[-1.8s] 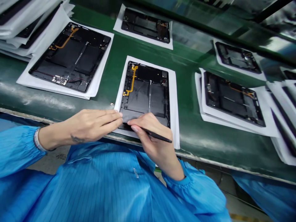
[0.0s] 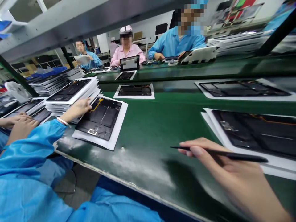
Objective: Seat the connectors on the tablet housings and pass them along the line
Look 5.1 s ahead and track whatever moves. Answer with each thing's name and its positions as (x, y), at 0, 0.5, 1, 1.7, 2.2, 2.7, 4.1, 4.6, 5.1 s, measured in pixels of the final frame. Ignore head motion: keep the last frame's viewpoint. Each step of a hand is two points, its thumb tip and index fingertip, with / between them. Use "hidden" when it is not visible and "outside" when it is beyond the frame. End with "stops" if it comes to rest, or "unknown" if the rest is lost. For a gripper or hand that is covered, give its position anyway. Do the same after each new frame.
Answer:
black tweezers: (220, 154) (189, 150) (179, 145) (170, 168) (160, 191) (142, 184) (140, 195) (141, 193) hidden
black tablet housing on white sheet: (135, 91) (134, 89) (132, 86) (158, 147) stops
left hand: (96, 105)/(93, 104) (127, 90)/(124, 88) (135, 71)/(134, 69) (166, 221)/(172, 179) (134, 177)/(133, 177) (130, 169)/(133, 172) (128, 169)/(129, 171) (123, 177)/(131, 171) (132, 175)/(140, 158)
right hand: (189, 147)/(180, 150) (176, 143)/(171, 150) (170, 141)/(167, 148) unknown

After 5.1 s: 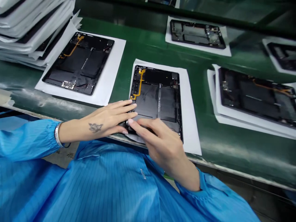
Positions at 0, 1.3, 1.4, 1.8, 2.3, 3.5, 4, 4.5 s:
black tweezers: hidden hidden hidden hidden (168, 166) (154, 141) (176, 147) (179, 154)
left hand: (127, 131)/(137, 115) (127, 131)/(136, 116) (127, 130)/(136, 116) (126, 131)/(134, 115) (114, 128)/(128, 125) (125, 132)/(131, 128) (126, 128)/(138, 127) (123, 122)/(142, 120)
right hand: (146, 131)/(130, 123) (130, 132)/(133, 133) (130, 133)/(134, 134) (136, 131)/(131, 129) (150, 156)/(142, 141) (137, 133)/(132, 135) (158, 137)/(152, 138) (158, 141)/(151, 140)

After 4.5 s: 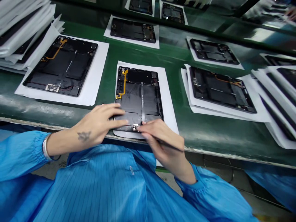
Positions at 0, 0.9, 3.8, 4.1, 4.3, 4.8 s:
black tweezers: (161, 141) (224, 131) (118, 126) (112, 136) (121, 130) (120, 130)
black tablet housing on white sheet: (139, 101) (103, 64) (63, 62) stops
left hand: (111, 119)/(128, 115) (95, 26)/(94, 31) unknown
right hand: (143, 132)/(137, 132) (198, 123)/(184, 123) (123, 119)/(115, 120) (120, 123)/(113, 126) (120, 121)/(115, 125) (120, 120)/(114, 124)

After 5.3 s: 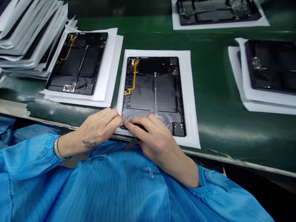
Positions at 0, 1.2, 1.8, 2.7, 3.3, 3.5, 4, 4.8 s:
black tweezers: (132, 144) hidden hidden hidden (163, 162) (148, 161) (168, 155) (149, 131)
left hand: (120, 123)/(122, 123) (121, 128)/(127, 109) (121, 127)/(126, 111) (122, 125)/(126, 110) (112, 125)/(122, 121) (113, 127)/(124, 122) (118, 126)/(131, 121) (114, 126)/(126, 122)
right hand: (139, 128)/(125, 124) (138, 124)/(125, 118) (137, 126)/(124, 121) (125, 127)/(127, 127) (148, 155)/(134, 130) (132, 148)/(128, 137) (149, 138)/(139, 131) (133, 126)/(129, 127)

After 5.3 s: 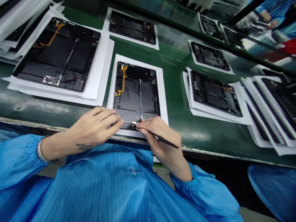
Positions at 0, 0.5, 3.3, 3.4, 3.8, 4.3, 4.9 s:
black tweezers: (157, 137) (171, 132) outside (248, 205) (168, 143) (138, 142) (138, 142)
black tablet housing on white sheet: (136, 96) (137, 99) (64, 53) stops
left hand: (114, 124)/(122, 121) (116, 94)/(121, 70) (148, 144)/(152, 124) (130, 126)/(132, 124) (127, 131)/(124, 133) (126, 130)/(127, 131) (127, 127)/(130, 128)
right hand: (141, 130)/(135, 130) (152, 124)/(145, 125) (229, 206)/(204, 180) unknown

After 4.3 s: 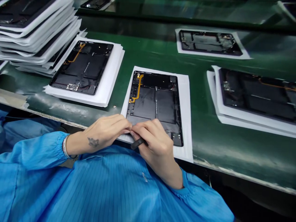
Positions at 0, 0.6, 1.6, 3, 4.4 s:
black tweezers: (138, 143) (138, 144) (129, 148) hidden (151, 170)
left hand: (127, 130)/(128, 131) (128, 126)/(130, 128) (116, 129)/(125, 126) (124, 132)/(133, 116) (118, 130)/(127, 127)
right hand: (134, 130)/(130, 133) (137, 130)/(131, 133) (131, 137)/(127, 128) (130, 134)/(127, 128) (135, 150)/(131, 138)

